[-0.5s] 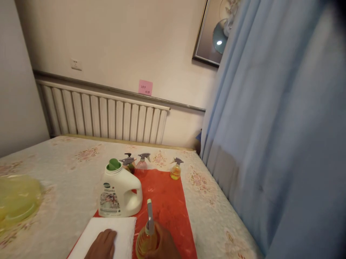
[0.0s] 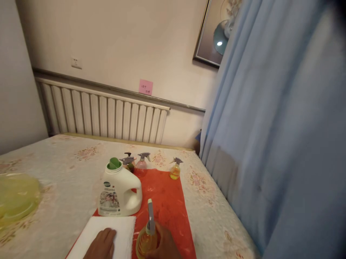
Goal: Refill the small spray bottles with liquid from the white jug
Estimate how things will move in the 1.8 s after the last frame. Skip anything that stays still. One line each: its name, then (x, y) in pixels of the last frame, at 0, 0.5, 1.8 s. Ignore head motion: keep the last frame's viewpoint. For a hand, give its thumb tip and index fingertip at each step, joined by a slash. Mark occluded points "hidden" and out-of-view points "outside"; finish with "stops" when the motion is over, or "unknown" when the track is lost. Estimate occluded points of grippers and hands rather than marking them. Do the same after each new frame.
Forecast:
yellow spray bottle: (148, 241) (153, 243) (178, 217)
right hand: (144, 257)/(146, 232) (153, 257)/(153, 234) (178, 220)/(184, 204)

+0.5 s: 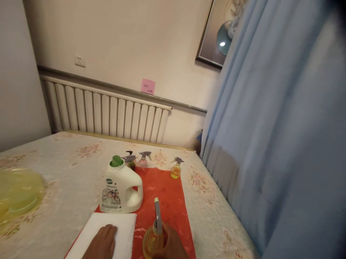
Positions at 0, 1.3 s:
yellow spray bottle: (154, 240) (178, 215)
right hand: (153, 254)/(154, 231) (178, 219)/(185, 203)

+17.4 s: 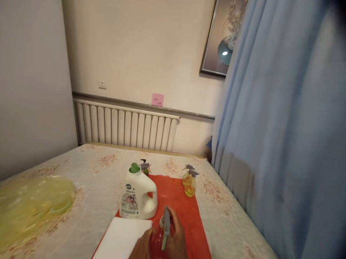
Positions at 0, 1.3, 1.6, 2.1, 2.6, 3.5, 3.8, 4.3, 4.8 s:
white detergent jug: (137, 196) (137, 196) (137, 196) (137, 196) (137, 196) (138, 179) (164, 183) (211, 229) (221, 248)
gray spray head with tube: (166, 220) hidden (195, 189) (170, 205) (167, 211) stops
left hand: (162, 258)/(156, 229) (158, 258)/(155, 229) outside/(155, 229) outside/(155, 230) outside/(156, 233) outside/(156, 233) outside/(154, 232) outside/(154, 231) outside/(153, 231)

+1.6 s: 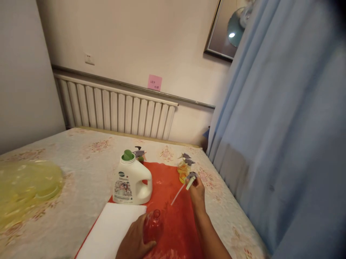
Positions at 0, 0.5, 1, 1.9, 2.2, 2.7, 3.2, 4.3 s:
white detergent jug: (131, 181) (131, 181) (131, 181) (131, 167) (159, 172) (206, 218) (216, 236) (207, 240)
gray spray head with tube: (191, 178) (164, 192) (161, 198) stops
left hand: (151, 241)/(148, 214) (153, 242)/(149, 215) (152, 246)/(149, 217) (149, 251)/(149, 217) (149, 248)/(147, 217) (150, 244)/(147, 216) stops
right hand: (186, 179)/(188, 174) (168, 194)/(167, 191) (151, 185)/(151, 175) (140, 165)/(143, 162) (168, 165)/(171, 165) (207, 203)/(206, 196) (215, 220)/(205, 200) (201, 224)/(192, 210)

